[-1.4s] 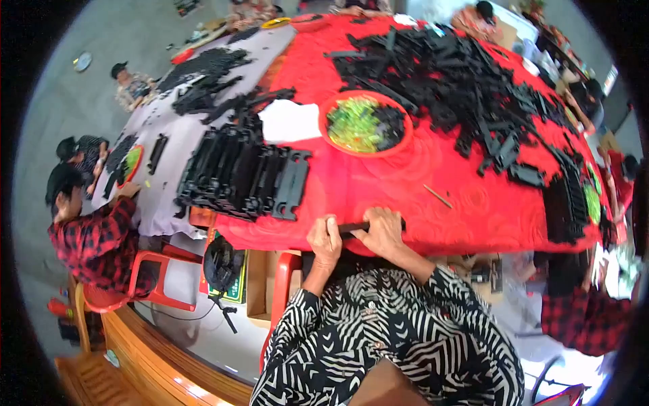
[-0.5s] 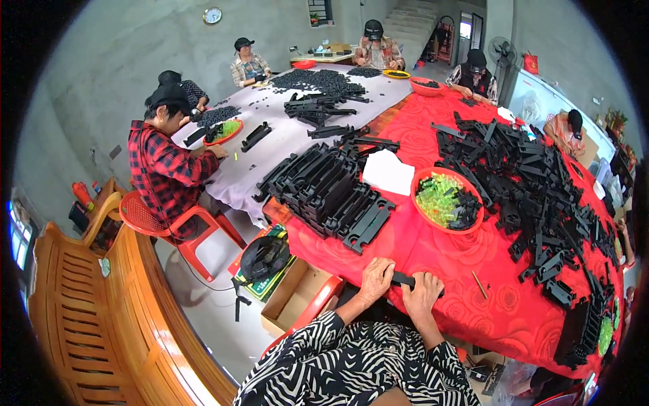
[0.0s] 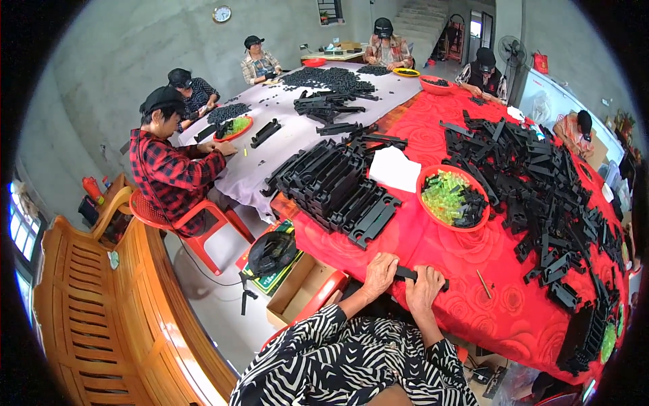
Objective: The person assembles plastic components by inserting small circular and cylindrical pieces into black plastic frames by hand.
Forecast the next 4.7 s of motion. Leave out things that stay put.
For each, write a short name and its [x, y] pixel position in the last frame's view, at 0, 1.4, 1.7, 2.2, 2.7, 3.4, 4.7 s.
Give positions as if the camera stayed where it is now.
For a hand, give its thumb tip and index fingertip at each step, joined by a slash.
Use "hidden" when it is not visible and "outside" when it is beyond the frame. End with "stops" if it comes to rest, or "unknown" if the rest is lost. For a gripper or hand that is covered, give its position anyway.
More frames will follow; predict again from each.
black plastic frame: [407, 274] [407, 271] [410, 270] [411, 272] [410, 269] [413, 253] [405, 255]
left hand: [395, 261]/[396, 259] [397, 259]/[393, 261] [398, 257]/[392, 260] [400, 262]/[399, 263] [394, 236]/[395, 244] [395, 255]/[387, 248] [401, 252]/[406, 250]
right hand: [409, 276]/[418, 269] [410, 274]/[413, 265] [412, 275]/[420, 257] [412, 274]/[417, 263] [431, 280]/[434, 274] [430, 271]/[433, 266] [411, 283]/[421, 273]

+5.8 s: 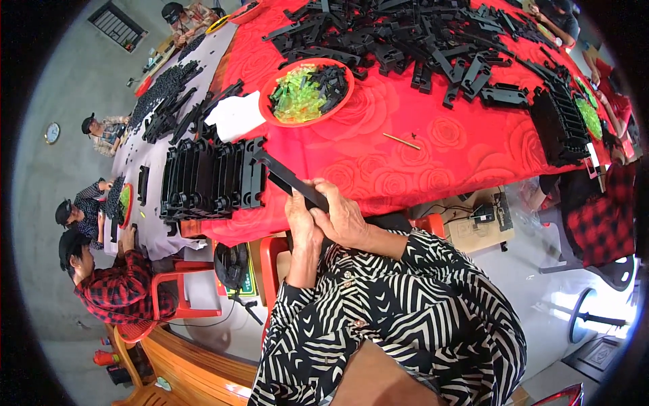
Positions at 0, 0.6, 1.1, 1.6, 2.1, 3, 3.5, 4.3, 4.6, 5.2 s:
black plastic frame: [292, 181] [314, 197] [334, 204] [336, 198] [337, 198] [337, 199] [337, 204] [336, 204] [340, 198] [341, 196]
thin wooden stick: [402, 141] [386, 140] [384, 132] hidden hidden hidden hidden hidden hidden hidden
left hand: [290, 186]/[307, 184] [315, 200]/[323, 205] [335, 208]/[341, 216] [337, 208]/[341, 219] [339, 207]/[342, 219] [339, 206]/[342, 220] [341, 203]/[344, 221] [339, 204]/[343, 219] [340, 204]/[347, 214] [342, 204]/[347, 214]
right hand: [318, 208]/[325, 183] [391, 142]/[393, 138] [388, 134]/[385, 127] [328, 152]/[317, 153] [324, 163]/[311, 165] [319, 163]/[307, 169] [320, 170]/[309, 174] [316, 172]/[308, 176] [322, 162]/[310, 157] [323, 156]/[314, 151]

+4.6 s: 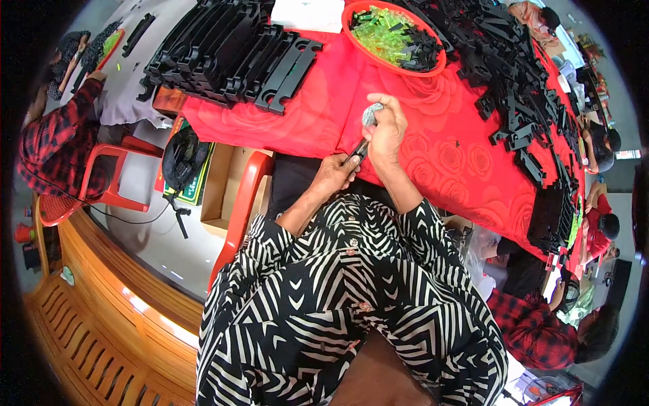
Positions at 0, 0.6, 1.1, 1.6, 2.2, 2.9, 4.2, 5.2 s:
black plastic frame: [360, 151] [362, 150] [361, 150] [356, 153] [363, 153] [359, 156] [368, 152] [390, 157]
thin wooden stick: hidden hidden hidden hidden hidden hidden [434, 139] [456, 128]
left hand: [357, 157]/[357, 171] [359, 158]/[357, 171] [360, 155]/[355, 172] [357, 157]/[355, 171] [358, 163]/[356, 171] [360, 161]/[350, 174] [355, 167]/[356, 172] [372, 167]/[368, 171]
right hand: [379, 110]/[371, 97] [381, 104]/[375, 93] [377, 105]/[369, 95] [371, 115]/[361, 105] [389, 119]/[383, 106] [386, 124]/[378, 115] [463, 129]/[467, 120] [446, 113]/[420, 121]

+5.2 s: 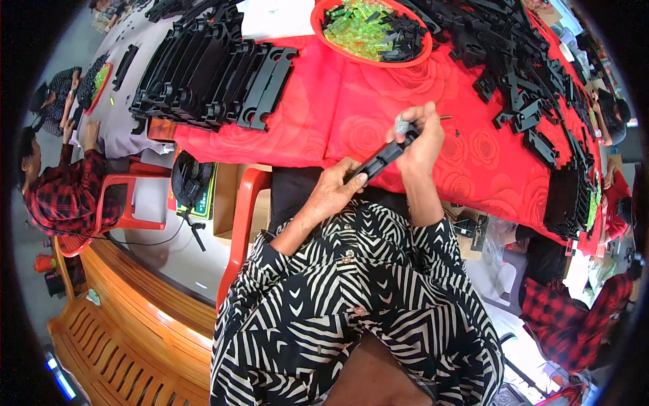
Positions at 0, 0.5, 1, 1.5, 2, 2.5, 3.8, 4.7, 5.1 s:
black plastic frame: [380, 159] [382, 161] [384, 160] [374, 166] [369, 152] [360, 155] [142, 74] [150, 67] [154, 72]
left hand: [365, 171]/[362, 175] [362, 178]/[365, 176] [363, 178]/[363, 178] [367, 171]/[363, 178] [368, 158]/[368, 166] [361, 157]/[367, 165] [156, 85]/[141, 87] [140, 73]/[139, 85] [139, 88]/[138, 91]
right hand: [434, 104]/[406, 118] [438, 105]/[411, 117] [442, 107]/[416, 118] [410, 119]/[387, 137] [395, 109]/[370, 131] [375, 109]/[368, 101] [396, 103]/[392, 96] [341, 147]/[337, 144] [339, 149]/[337, 147]

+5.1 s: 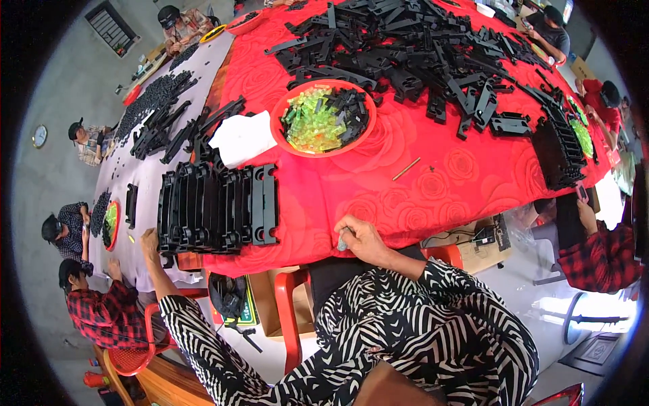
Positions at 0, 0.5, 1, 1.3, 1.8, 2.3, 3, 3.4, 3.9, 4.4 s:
black plastic frame: hidden hidden [402, 78] [402, 78] [398, 81] [431, 94] [354, 183] [344, 194] [342, 198] [303, 221]
left hand: [153, 226]/[153, 229] [150, 235]/[152, 241] [126, 257]/[124, 253] [265, 250]/[265, 241] [324, 227]/[325, 223] [324, 225]/[325, 222] unknown
right hand: [342, 233]/[339, 232] [354, 214]/[349, 212] [417, 108]/[421, 102] [405, 99]/[409, 88] [402, 100]/[410, 92] [464, 117]/[456, 117] [407, 177]/[396, 176] [399, 185]/[389, 184] [368, 235]/[374, 220] [349, 272]/[349, 251]

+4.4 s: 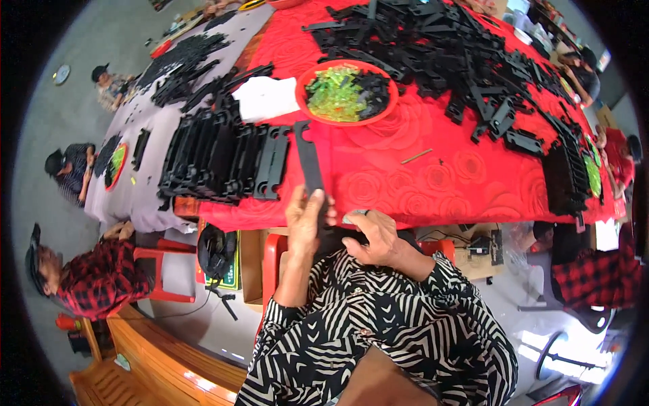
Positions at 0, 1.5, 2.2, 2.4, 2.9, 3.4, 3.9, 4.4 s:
black plastic frame: [311, 175] [333, 187] [324, 187] [326, 191] [339, 187] [331, 187] [338, 192] [336, 193]
left hand: [319, 190]/[320, 190] [341, 202]/[340, 205] [334, 199]/[332, 199] [336, 205]/[333, 202] [351, 214]/[349, 207] [341, 204]/[345, 201] [345, 205]/[348, 204] [346, 205]/[349, 206]
right hand: [345, 238]/[349, 214] [362, 199]/[361, 194] [374, 167]/[370, 166] [365, 114]/[365, 118] [347, 82]/[356, 71] [350, 84]/[353, 76] [366, 96]/[370, 92] [346, 108]/[342, 104]

